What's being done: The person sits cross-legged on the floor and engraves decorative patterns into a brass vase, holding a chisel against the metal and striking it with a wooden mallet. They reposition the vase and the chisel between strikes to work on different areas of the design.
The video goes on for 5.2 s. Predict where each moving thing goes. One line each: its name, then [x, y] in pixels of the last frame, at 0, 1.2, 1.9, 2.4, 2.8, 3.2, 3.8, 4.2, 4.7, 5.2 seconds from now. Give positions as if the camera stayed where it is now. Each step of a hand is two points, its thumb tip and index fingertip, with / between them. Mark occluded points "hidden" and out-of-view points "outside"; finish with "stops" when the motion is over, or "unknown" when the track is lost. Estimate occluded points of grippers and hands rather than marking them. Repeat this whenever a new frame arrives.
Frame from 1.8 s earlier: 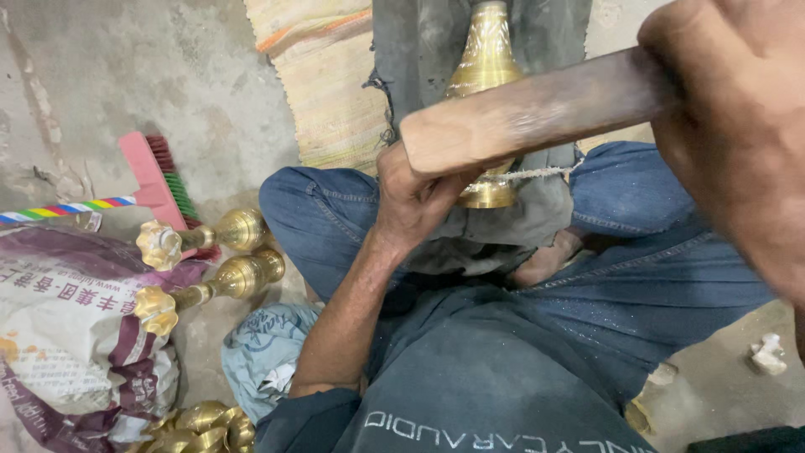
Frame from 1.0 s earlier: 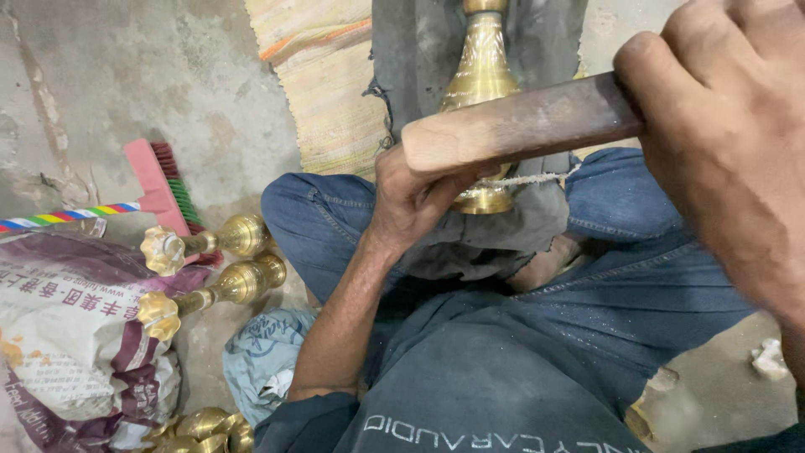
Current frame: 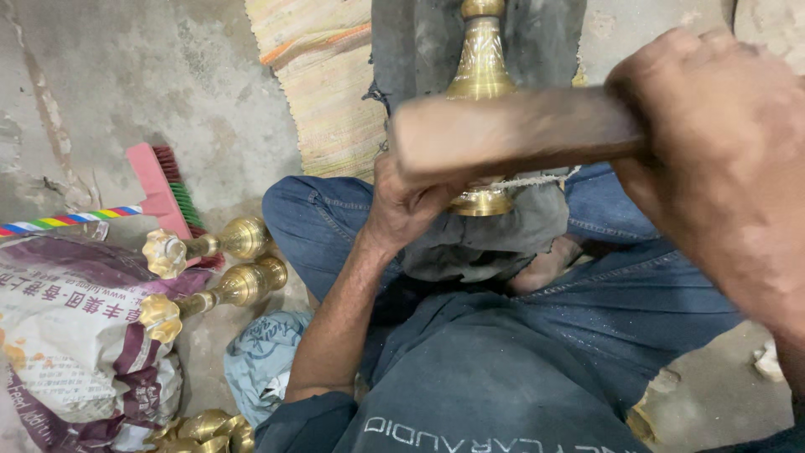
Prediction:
wooden block mallet: [535, 128] [548, 130] [579, 117] [557, 118] [594, 100] [576, 131] [545, 121] [570, 110] [588, 85] [608, 109]
left hand: [459, 180]/[459, 162] [471, 181]/[467, 163] [471, 179]/[479, 158] [472, 178]/[477, 153] [475, 183]/[478, 159] [465, 181]/[468, 161] [474, 172]/[470, 155] [474, 174]/[466, 157] [475, 171]/[473, 151] [468, 178]/[458, 162]
right hand: [625, 128]/[633, 98] [661, 122]/[653, 86] [659, 115]/[653, 73] [651, 125]/[665, 84] [665, 119]/[665, 86] [662, 132]/[661, 95] [642, 106]/[637, 75] [636, 99]/[650, 74] [647, 111]/[658, 67] [637, 122]/[652, 78]

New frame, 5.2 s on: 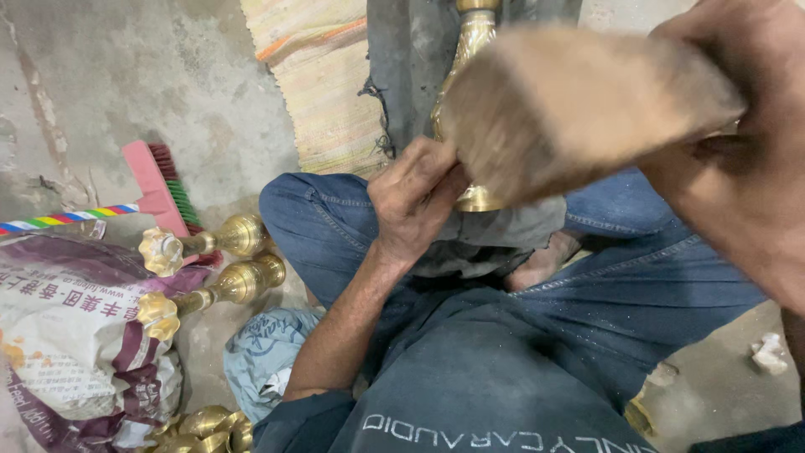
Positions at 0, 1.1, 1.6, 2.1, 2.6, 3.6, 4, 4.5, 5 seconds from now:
wooden block mallet: [604, 103] [516, 136] [531, 112] [520, 118] [505, 123] [572, 119] [536, 123] [547, 117] [557, 123]
left hand: [465, 174]/[455, 158] [427, 171]/[418, 153] [460, 165]/[461, 133] [430, 180]/[436, 158] [450, 170]/[454, 147] [471, 166]/[478, 133] [465, 167]/[475, 138] [462, 173]/[470, 149] [441, 176]/[451, 156]
right hand: [633, 116]/[647, 71] [594, 110]/[598, 87] [576, 123]/[585, 91] [566, 99]/[570, 86] [574, 121]/[597, 92] [618, 117]/[628, 89] [616, 123]/[617, 99] [628, 120]/[630, 90] [618, 140]/[618, 120]

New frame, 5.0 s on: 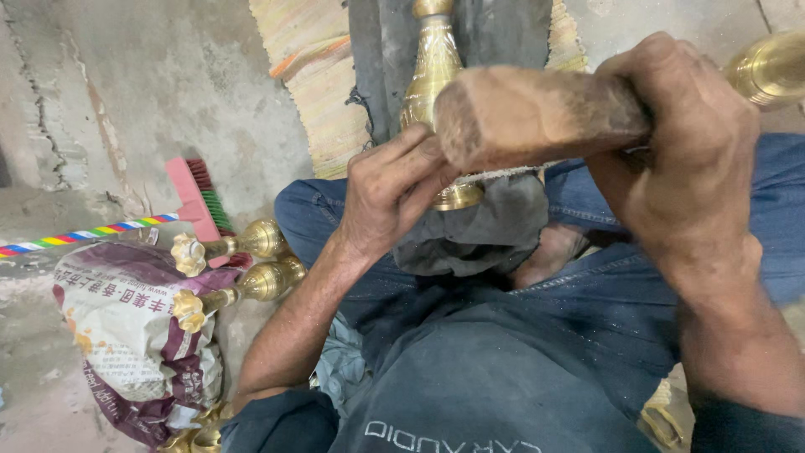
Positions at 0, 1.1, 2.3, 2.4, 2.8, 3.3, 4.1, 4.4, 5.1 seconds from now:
wooden block mallet: [553, 116] [548, 90] [557, 118] [583, 116] [550, 107] [577, 125] [586, 140] [564, 154] [507, 74]
left hand: [444, 176]/[449, 155] [472, 166]/[469, 128] [458, 175]/[463, 149] [452, 172]/[455, 148] [468, 172]/[470, 147] [454, 179]/[452, 159] [456, 183]/[458, 161] [459, 184]/[472, 157] [391, 170]/[382, 144]
right hand: [621, 130]/[615, 108] [601, 118]/[627, 77] [651, 112]/[638, 87] [644, 108]/[633, 91] [665, 108]/[647, 83] [645, 115]/[630, 99] [650, 131]/[640, 116] [651, 127]/[643, 120] [490, 164]/[518, 52]

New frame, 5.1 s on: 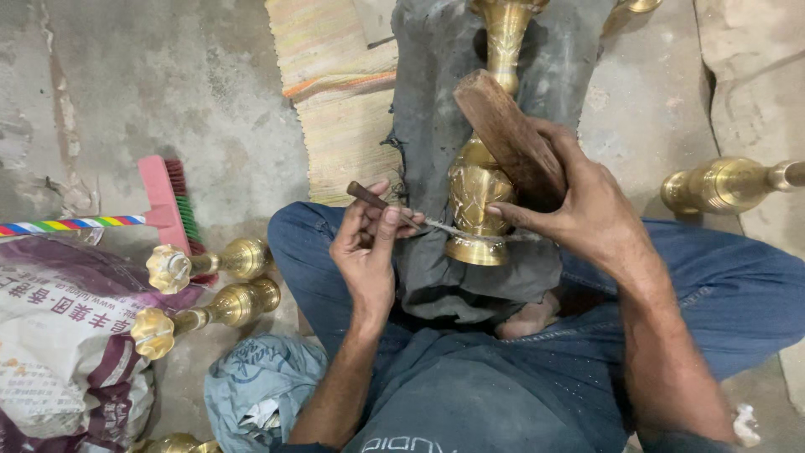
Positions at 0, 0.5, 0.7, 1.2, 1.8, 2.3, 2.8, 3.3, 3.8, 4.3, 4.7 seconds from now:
wooden block mallet: [516, 141] [519, 119] [529, 123] [582, 82] [516, 86] [484, 110] [540, 83] [641, 44] [620, 108] [724, 184] [731, 218]
dark metal chisel: [396, 211] [421, 192] [441, 157] [472, 135] [455, 167] [452, 175] [476, 149] [517, 125] [535, 133] [568, 171] [578, 195]
engraved brass vase: [482, 161] [483, 154] [488, 151] [502, 151] stops
left hand: [392, 208]/[384, 181] [436, 202]/[426, 169] [456, 169]/[445, 131] [494, 157]/[478, 128] [481, 171]/[459, 171] [477, 177]/[454, 172] [492, 163]/[469, 151] [518, 162]/[521, 119] [531, 165]/[544, 122] [544, 195]/[579, 155] [547, 212]/[584, 181]
right hand: [490, 218]/[525, 124] [491, 199]/[538, 106] [508, 202]/[534, 114] [563, 146]/[606, 121] [586, 84]/[579, 35] [603, 69]/[574, 22] [629, 64]/[613, 33] [645, 101]/[661, 57] [651, 145]/[674, 120] [628, 178]/[655, 185] [638, 187]/[722, 178]

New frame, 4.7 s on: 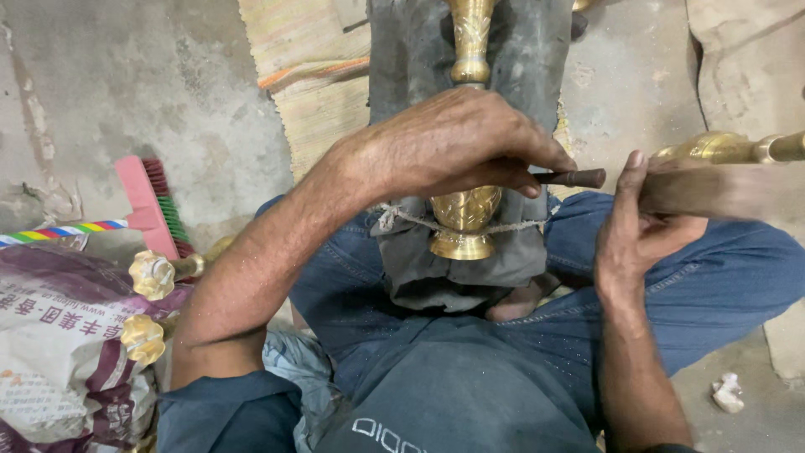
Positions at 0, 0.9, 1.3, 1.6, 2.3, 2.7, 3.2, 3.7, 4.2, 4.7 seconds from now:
wooden block mallet: [717, 193] [665, 148] [719, 134] [700, 162] [663, 87] [578, 21] [513, 33] [454, 113] [562, 30] [607, 55]
dark metal chisel: [562, 179] [526, 120] [542, 143] [551, 167] [521, 116] [479, 103] [449, 116] [436, 173] [498, 95] [520, 108]
left hand: [533, 196]/[568, 164] [511, 156]/[538, 111] [516, 170]/[549, 130] [522, 184]/[558, 155] [507, 158]/[522, 110] [483, 139]/[474, 100] [469, 146]/[452, 113] [457, 173]/[432, 169] [496, 140]/[495, 93] [507, 144]/[517, 103]
right hand: [625, 165]/[708, 153] [621, 153]/[655, 153] [642, 154]/[672, 155] [644, 159]/[672, 163] [638, 115]/[683, 115] [622, 64]/[638, 30] [587, 45]/[593, 18] [569, 59]/[531, 22] [607, 72]/[621, 20] [624, 95]/[649, 55]

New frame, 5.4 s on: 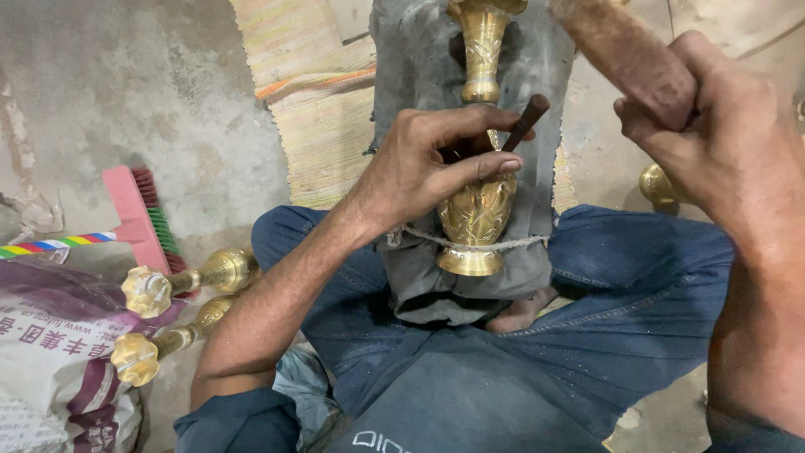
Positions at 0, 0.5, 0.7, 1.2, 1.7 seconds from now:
wooden block mallet: [631, 60] [599, 87] [597, 89] [597, 118] [581, 135]
dark metal chisel: [521, 128] [521, 124] [521, 127] [515, 144] [503, 162]
left hand: [508, 165]/[513, 126] [506, 159]/[515, 119] [506, 165]/[513, 125] [511, 170]/[519, 135] [499, 190]/[502, 157]
right hand: [629, 119]/[658, 92] [627, 111]/[663, 82] [624, 121]/[658, 94] [623, 145]/[645, 109] [611, 158]/[632, 127]

